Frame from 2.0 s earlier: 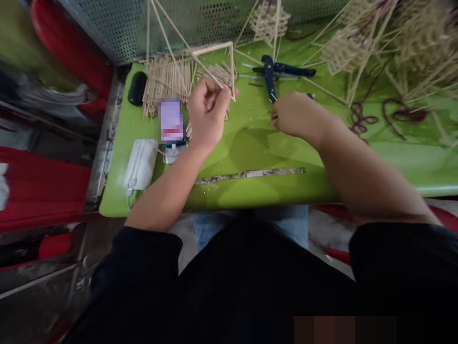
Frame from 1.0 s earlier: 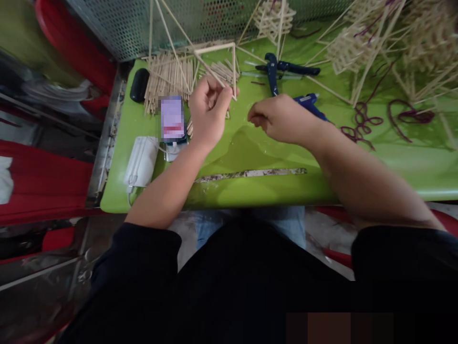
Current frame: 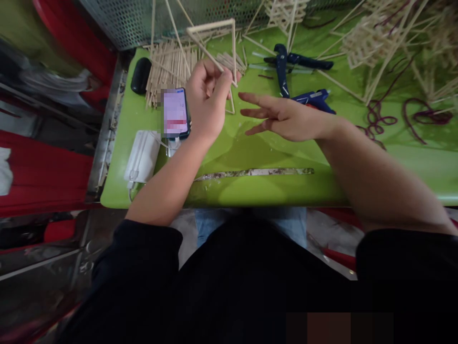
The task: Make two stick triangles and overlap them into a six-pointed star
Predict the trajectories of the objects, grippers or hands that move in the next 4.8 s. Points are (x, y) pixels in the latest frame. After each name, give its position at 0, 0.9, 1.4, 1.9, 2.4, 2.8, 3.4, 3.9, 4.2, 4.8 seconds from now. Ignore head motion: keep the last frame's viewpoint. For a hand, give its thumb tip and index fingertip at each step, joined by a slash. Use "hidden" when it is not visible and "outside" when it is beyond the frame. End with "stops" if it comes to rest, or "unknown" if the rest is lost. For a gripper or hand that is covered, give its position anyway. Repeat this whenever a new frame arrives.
wooden stick triangle: (220, 46) (219, 46) (220, 46) (221, 47) (220, 46) (219, 45) (237, 67) (238, 65) (233, 66) (232, 66)
left hand: (229, 72)/(221, 83) (229, 74)/(224, 82) (229, 74)/(225, 84) (231, 63)/(226, 86) (229, 68)/(218, 81) (230, 64)/(222, 83) (235, 75)/(235, 79) (219, 70)/(227, 72) (221, 68)/(223, 60) (224, 67)/(224, 68)
right hand: (257, 137)/(231, 101) (256, 123)/(260, 113) (257, 122)/(293, 108) (258, 124)/(289, 106) (261, 139)/(250, 104) (263, 125)/(268, 109) (271, 111)/(266, 100) (271, 112)/(255, 96) (269, 111)/(257, 98) (263, 124)/(270, 123)

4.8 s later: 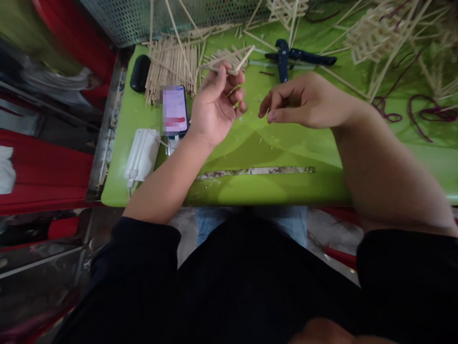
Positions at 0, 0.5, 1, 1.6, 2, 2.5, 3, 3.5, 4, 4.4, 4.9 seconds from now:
wooden stick triangle: (232, 62) (229, 62) (223, 57) (239, 65) (246, 69) (243, 65) (226, 60) (244, 79) (266, 101) (269, 97) (272, 94)
left hand: (223, 63)/(223, 64) (221, 64)/(220, 59) (217, 63)/(219, 65) (232, 70)/(236, 79) (238, 77)/(241, 84) (236, 76)/(241, 82) (221, 66)/(236, 77) (252, 92)/(245, 98) (267, 118)/(258, 119) (262, 108)/(256, 112) (273, 115)/(262, 121)
right hand: (264, 122)/(271, 121) (270, 124)/(291, 106) (303, 70)/(300, 88) (273, 94)/(278, 87) (254, 131)/(254, 106) (242, 122)/(249, 97) (273, 102)/(286, 95) (274, 113)/(280, 118) (266, 107)/(280, 115) (272, 106)/(286, 115) (276, 107)/(288, 110)

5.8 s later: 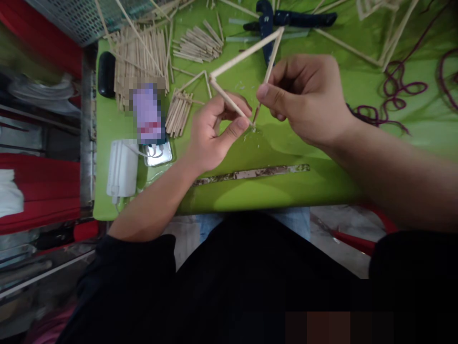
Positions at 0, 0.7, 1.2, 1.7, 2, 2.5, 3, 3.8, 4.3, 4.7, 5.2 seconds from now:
wooden stick triangle: (249, 78) (248, 74) (244, 79) (245, 81) (246, 82) (247, 80) (252, 72) (250, 68) (249, 64) (193, 39) (180, 30)
left hand: (252, 117)/(248, 116) (243, 106)/(238, 119) (251, 106)/(245, 121) (253, 109)/(245, 125) (252, 111)/(245, 124) (251, 110)/(243, 124) (263, 116)/(247, 129) (258, 121)/(242, 130) (253, 124)/(241, 132) (211, 84)/(211, 104) (209, 77)/(217, 86)
right hand: (243, 94)/(268, 103) (248, 89)/(270, 101) (241, 91)/(267, 103) (241, 101)/(261, 112) (240, 101)/(263, 114) (238, 101)/(263, 111) (240, 102)/(261, 106) (247, 91)/(263, 105) unknown

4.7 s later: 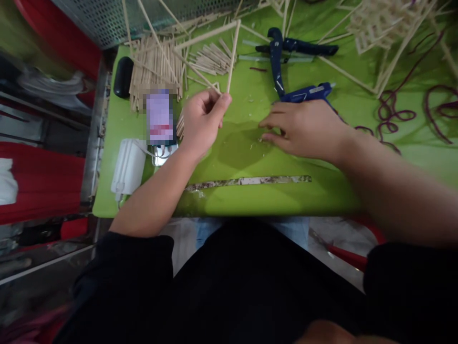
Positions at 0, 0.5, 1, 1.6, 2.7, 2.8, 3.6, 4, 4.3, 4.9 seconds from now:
wooden stick triangle: (213, 55) (205, 47) (199, 41) (192, 37) (204, 50) (202, 48) (192, 45) stops
left hand: (225, 95)/(222, 113) (226, 90)/(230, 97) (219, 98)/(231, 107) (219, 70)/(220, 97) (225, 80)/(221, 101) (224, 79)/(220, 99) (213, 73)/(215, 97) (209, 68)/(215, 97) (214, 72)/(217, 99) (212, 69)/(217, 98)
right hand: (265, 133)/(260, 131) (251, 145)/(247, 135) (235, 147)/(241, 145) (236, 135)/(235, 136) (248, 114)/(250, 121) (243, 123)/(238, 128) (241, 138)/(245, 140) (236, 124)/(262, 129) (246, 130)/(272, 126) (255, 135)/(251, 135)

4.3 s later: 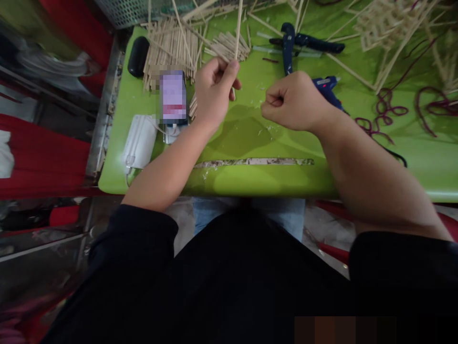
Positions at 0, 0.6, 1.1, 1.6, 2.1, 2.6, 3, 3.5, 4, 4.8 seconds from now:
wooden stick triangle: (220, 24) (221, 23) (226, 28) (225, 29) (232, 31) (267, 40) (246, 26) (251, 32) (266, 54) (297, 21)
left hand: (238, 47)/(235, 79) (236, 44)/(234, 78) (239, 56)/(235, 83) (240, 54)/(234, 82) (240, 60)/(237, 83) (270, 85)/(251, 102) (255, 72)/(244, 89) (259, 75)/(246, 93) (261, 96)/(248, 104) (251, 86)/(254, 78)
right hand: (259, 110)/(284, 106) (265, 120)/(261, 119) (256, 128)/(272, 133) (262, 98)/(293, 110) (263, 118)/(272, 120) (254, 91)/(269, 92) (265, 58)/(284, 100) (260, 78)/(274, 85) (263, 73)/(270, 88) (277, 48)/(282, 73)

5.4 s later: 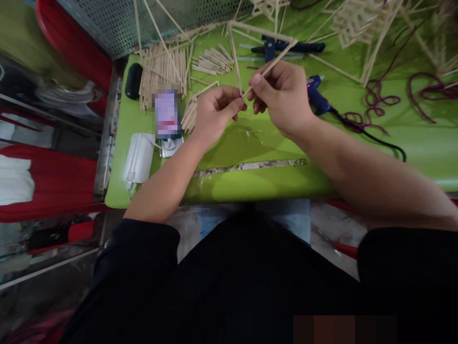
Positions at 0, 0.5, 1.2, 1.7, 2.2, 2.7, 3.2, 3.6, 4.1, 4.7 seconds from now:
wooden stick triangle: (256, 54) (256, 52) (233, 38) (231, 119) (234, 124) (207, 90) (210, 94) stops
blue hot glue gun with orange trigger: (314, 91) (314, 91) (314, 91) (314, 91) (314, 91) (314, 91) (314, 91) (314, 91) (315, 90) (350, 91)
left hand: (250, 93)/(238, 104) (244, 97)/(240, 103) (224, 76)/(220, 87) (216, 72)/(220, 78) (225, 119)/(229, 116) (199, 88)/(202, 89) (242, 111)/(244, 101) (232, 94)/(242, 90) (251, 109)/(246, 80) (270, 145)/(251, 111)
right hand: (242, 73)/(255, 89) (242, 68)/(254, 90) (250, 64)/(258, 85) (241, 116)/(236, 113) (246, 131)/(248, 133) (255, 121)/(249, 119) (263, 164)/(258, 136) (297, 144)/(285, 137) (311, 104)/(319, 98) (343, 93)/(356, 103)

